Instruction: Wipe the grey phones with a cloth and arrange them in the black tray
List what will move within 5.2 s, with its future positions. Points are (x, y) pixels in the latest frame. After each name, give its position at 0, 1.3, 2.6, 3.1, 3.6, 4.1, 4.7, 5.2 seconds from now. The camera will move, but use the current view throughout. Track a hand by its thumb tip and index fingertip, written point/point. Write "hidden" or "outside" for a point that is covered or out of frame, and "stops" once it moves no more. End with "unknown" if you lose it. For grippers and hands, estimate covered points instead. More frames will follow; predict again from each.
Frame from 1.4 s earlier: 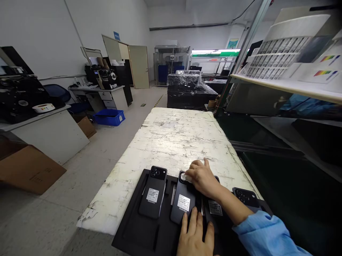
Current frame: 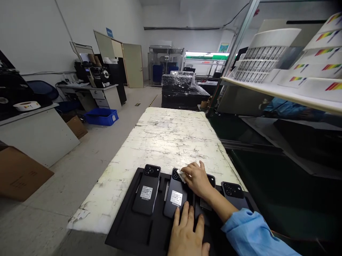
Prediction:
white wiping cloth: (183, 176) (262, 226) (236, 207) (223, 195) (247, 195) (236, 196) (245, 199) (249, 194)
left hand: (212, 246)/(203, 215) outside outside outside outside outside outside outside
right hand: (184, 171)/(182, 172) (269, 226)/(260, 219) (242, 208)/(236, 212) (228, 196)/(225, 198) (248, 197)/(244, 197) (240, 198)/(237, 200) (250, 200)/(246, 201) (253, 195)/(249, 194)

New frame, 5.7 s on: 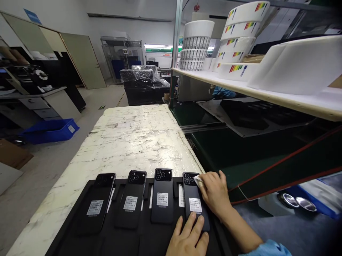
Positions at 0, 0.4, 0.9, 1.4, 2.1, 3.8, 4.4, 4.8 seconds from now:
white wiping cloth: (197, 180) (189, 179) (198, 178) (195, 173) (186, 185) (193, 170) (193, 170) (191, 173)
right hand: (201, 181)/(198, 180) (195, 180)/(191, 180) (203, 181)/(200, 181) (196, 174)/(194, 175) (189, 185)/(187, 188) (197, 180)/(195, 179) (198, 173)/(195, 174) (193, 174)/(192, 176)

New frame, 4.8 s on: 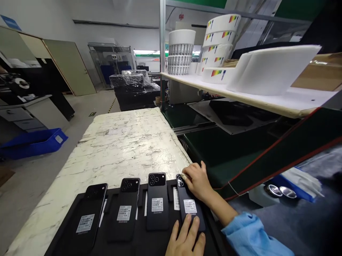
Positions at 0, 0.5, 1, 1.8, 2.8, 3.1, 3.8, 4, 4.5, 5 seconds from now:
white wiping cloth: (184, 176) (176, 178) (187, 177) (177, 179) (190, 198) (193, 222) (198, 240) (206, 223) (197, 244) (194, 235)
left hand: (203, 238)/(204, 234) (203, 239)/(204, 233) (201, 238)/(203, 234) (202, 237)/(203, 233) outside/(198, 228) (179, 227)/(182, 220) (187, 238)/(189, 233) (185, 236)/(180, 221) (194, 244)/(191, 225) (192, 234)/(186, 216)
right hand: (187, 176)/(186, 178) (178, 178)/(177, 181) (187, 178)/(187, 181) (179, 181)/(178, 183) (195, 184)/(194, 186) (196, 203)/(193, 204) (207, 217)/(205, 219) (212, 216)/(208, 215) (200, 241)/(194, 235) (198, 232)/(195, 232)

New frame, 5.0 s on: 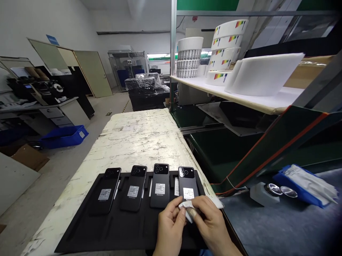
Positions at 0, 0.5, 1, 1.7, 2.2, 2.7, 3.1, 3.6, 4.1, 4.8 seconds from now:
white wiping cloth: (188, 210) (193, 184) (179, 168) (183, 168) (187, 165) (179, 170) (189, 176) (175, 171) (189, 175) (192, 171)
left hand: (185, 207)/(183, 198) (186, 214)/(181, 193) (197, 215)/(199, 214) (197, 215)/(198, 214) (197, 218)/(198, 214) (198, 218)/(199, 215) (197, 219)/(198, 216) (198, 222)/(199, 218) (198, 226)/(199, 220) (198, 222)/(199, 217)
right hand: (191, 208)/(188, 208) (196, 187)/(193, 184) (183, 169)/(176, 165) (187, 169)/(182, 166) (190, 168)/(186, 167) (181, 170)/(178, 170) (194, 174)/(189, 175) (180, 169)/(177, 171) (194, 178)/(191, 180) (197, 171)/(194, 173)

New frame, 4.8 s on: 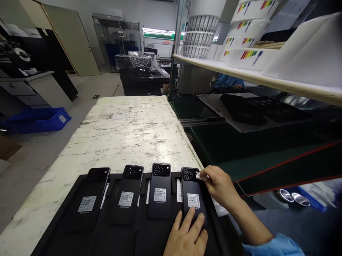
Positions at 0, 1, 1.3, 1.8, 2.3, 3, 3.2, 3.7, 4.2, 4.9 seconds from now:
white wiping cloth: (200, 175) (190, 176) (203, 171) (181, 167) (159, 175) (164, 166) (153, 170) (169, 162) (152, 172) (156, 164)
left hand: (205, 235)/(206, 228) (207, 238)/(206, 232) (207, 236)/(205, 231) (176, 255)/(169, 224) (166, 228)/(168, 223) stops
right hand: (206, 175)/(202, 178) (197, 179)/(192, 181) (207, 172)/(205, 173) (184, 165)/(182, 168) (165, 176)/(163, 179) (169, 164)/(165, 168) (159, 169)/(155, 171) (169, 159)/(168, 161) (157, 170)/(155, 173) (155, 161)/(155, 162)

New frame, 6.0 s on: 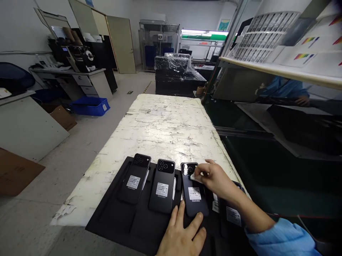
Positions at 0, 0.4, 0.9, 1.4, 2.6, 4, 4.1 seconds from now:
white wiping cloth: (195, 177) (187, 169) (170, 171) (167, 160) (159, 166) (139, 159) (140, 167)
left hand: (199, 234)/(204, 227) (202, 233)/(204, 226) (200, 231)/(199, 218) (199, 229)/(195, 212) (200, 232)/(192, 207) (150, 215)/(146, 196) (151, 215)/(146, 196)
right hand: (199, 175)/(196, 177) (191, 170)/(188, 172) (179, 171)/(173, 172) (174, 159)/(168, 161) (164, 163)/(160, 166) (144, 159)/(138, 162) (144, 164)/(140, 166)

